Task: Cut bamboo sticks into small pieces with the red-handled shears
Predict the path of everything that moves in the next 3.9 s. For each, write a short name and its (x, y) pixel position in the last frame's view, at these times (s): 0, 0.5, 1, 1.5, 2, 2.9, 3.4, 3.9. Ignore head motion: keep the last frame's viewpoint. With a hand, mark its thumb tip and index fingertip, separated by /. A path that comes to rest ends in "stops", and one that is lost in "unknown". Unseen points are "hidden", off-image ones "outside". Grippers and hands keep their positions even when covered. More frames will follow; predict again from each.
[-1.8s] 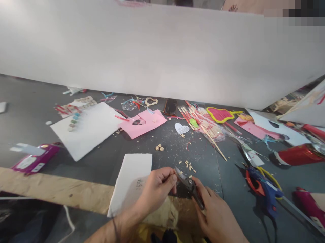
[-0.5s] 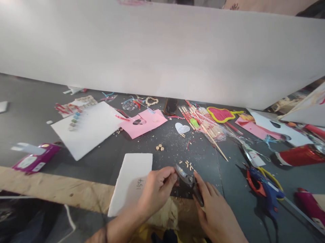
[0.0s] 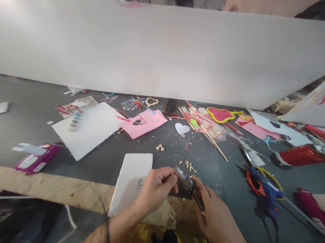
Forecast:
red-handled pruning shears: (192, 188) (192, 192) (218, 168) (218, 171) stops
thin bamboo stick: (172, 175) (174, 174) (175, 174) (170, 170) (169, 168) (176, 177) (180, 182) (177, 179)
small cut bamboo piece: hidden hidden hidden hidden hidden (182, 179) (187, 185) (183, 181)
left hand: (177, 174)/(176, 191) (179, 171)/(176, 187) (177, 174)/(178, 181) (172, 169)/(173, 176) (170, 164)/(172, 174) (184, 179)/(181, 186) (186, 184)/(183, 191) (183, 180)/(179, 188)
right hand: (201, 204)/(193, 176) (195, 200)/(188, 183) (215, 176)/(223, 163) (188, 133)/(186, 131) (168, 119)/(170, 116) (187, 177)/(184, 183) (190, 182)/(188, 189) (188, 183)/(186, 185)

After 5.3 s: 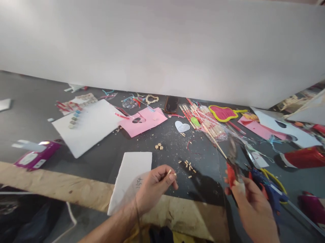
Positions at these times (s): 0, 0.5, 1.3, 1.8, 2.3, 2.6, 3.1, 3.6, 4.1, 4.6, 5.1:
red-handled pruning shears: (235, 171) (197, 183) (197, 183) (198, 184) (198, 185) (197, 185) (198, 186) (219, 180) (220, 179) (218, 182) (218, 183)
thin bamboo stick: (169, 173) (164, 167) (165, 171) (166, 172) (165, 171) (166, 171) (166, 172) (178, 169) (181, 163) (183, 163) (185, 163)
small cut bamboo piece: (175, 174) (169, 169) (169, 173) (170, 174) (171, 173) (171, 174) (171, 174) hidden hidden hidden hidden
left hand: (176, 172)/(174, 180) (169, 167)/(169, 176) (171, 173)/(169, 182) (172, 173)/(167, 184) (173, 172)/(171, 178) (174, 173)/(172, 180) (173, 174)/(172, 181) (179, 168)/(178, 174) (180, 164)/(180, 165) (186, 166)/(184, 168) (189, 164)/(188, 168)
right hand: (228, 183)/(225, 176) (209, 205)/(196, 186) (208, 201)/(198, 191) (208, 199)/(201, 192) (211, 206)/(198, 190) (210, 206)/(197, 191) (210, 204)/(199, 192) (214, 190)/(211, 182) (218, 189)/(216, 179) (216, 191)/(213, 182) (218, 195)/(214, 183)

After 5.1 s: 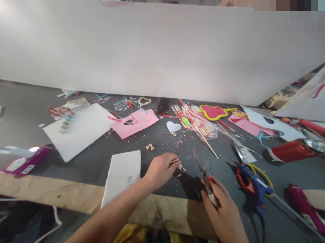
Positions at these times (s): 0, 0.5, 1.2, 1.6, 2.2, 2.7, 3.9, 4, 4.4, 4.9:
red-handled pruning shears: (207, 180) (189, 177) (180, 181) (181, 181) (204, 185) (203, 185) (181, 181) (182, 180) (180, 179) (198, 174)
thin bamboo stick: (174, 161) (162, 162) (157, 164) (156, 163) (169, 162) hidden (154, 163) (154, 163) (152, 162) (163, 161)
left hand: (177, 161)/(177, 166) (168, 163)/(166, 168) (162, 166)/(160, 172) (162, 164)/(160, 170) (168, 162)/(169, 164) (178, 175)/(179, 177) (164, 166)/(162, 168) (163, 166)/(162, 168) (163, 166)/(161, 169) (162, 161)/(166, 163)
right hand: (205, 191)/(202, 179) (201, 197)/(192, 183) (198, 196)/(190, 186) (193, 198)/(188, 184) (203, 192)/(201, 180) (202, 193)/(200, 182) (198, 201)/(189, 187) (198, 201)/(189, 187) (197, 197)/(189, 186) (201, 185)/(200, 175)

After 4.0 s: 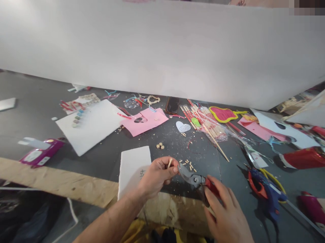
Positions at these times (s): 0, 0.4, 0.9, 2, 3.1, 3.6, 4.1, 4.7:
red-handled pruning shears: (201, 182) (200, 180) (216, 176) (220, 174) stops
thin bamboo stick: (170, 163) (168, 162) (175, 161) (170, 161) (181, 179) (183, 179) (183, 180) (181, 181)
small cut bamboo piece: hidden hidden hidden (194, 169) (185, 179) (187, 178) stops
left hand: (181, 167)/(177, 169) (180, 167)/(176, 170) (174, 161)/(178, 164) (174, 161)/(175, 161) (184, 180)/(185, 188) (185, 180)/(185, 188) (184, 180)/(184, 190) (183, 186)/(186, 187)
right hand: (211, 203)/(202, 189) (211, 199)/(202, 188) (213, 187)/(212, 177) (198, 171)/(197, 168) (191, 179)/(190, 167) (189, 182)/(187, 182) (189, 183)/(186, 182) (191, 179)/(189, 184)

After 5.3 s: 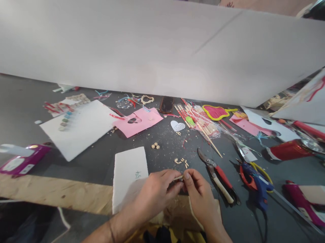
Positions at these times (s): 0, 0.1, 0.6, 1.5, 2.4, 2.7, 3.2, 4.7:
red-handled pruning shears: (214, 171) (214, 171) (214, 171) (214, 171) (214, 171) (214, 171) (214, 171) (216, 181)
thin bamboo stick: (178, 178) (178, 177) (172, 178) (173, 180) (173, 177) (173, 178) (171, 179) (170, 169)
small cut bamboo piece: (183, 176) (183, 176) (181, 175) (181, 178) (180, 176) (180, 176) (179, 176) (173, 166)
left hand: (180, 181)/(181, 184) (180, 180)/(181, 184) (179, 177)/(179, 184) (180, 179)/(180, 186) (175, 179)/(177, 181) (175, 178)/(176, 184) (174, 178)/(174, 185) (171, 167)/(167, 175)
right hand: (185, 174)/(182, 180) (185, 174)/(182, 181) (184, 178)/(181, 181) (184, 179)/(182, 185) (183, 174)/(182, 182) (183, 174)/(182, 182) (184, 175)/(182, 182) (215, 199)/(211, 184)

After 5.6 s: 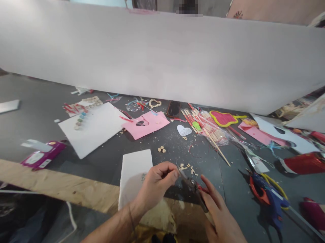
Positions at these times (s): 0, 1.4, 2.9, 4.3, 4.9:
thin bamboo stick: (175, 171) (178, 178) (176, 178) hidden (175, 177)
left hand: (177, 170)/(176, 178) (183, 179)/(178, 191) (182, 178)/(183, 184) unknown
right hand: (212, 220)/(194, 189) (206, 214)/(199, 187) (210, 213)/(201, 186) (209, 215)/(199, 182) (208, 215)/(198, 189)

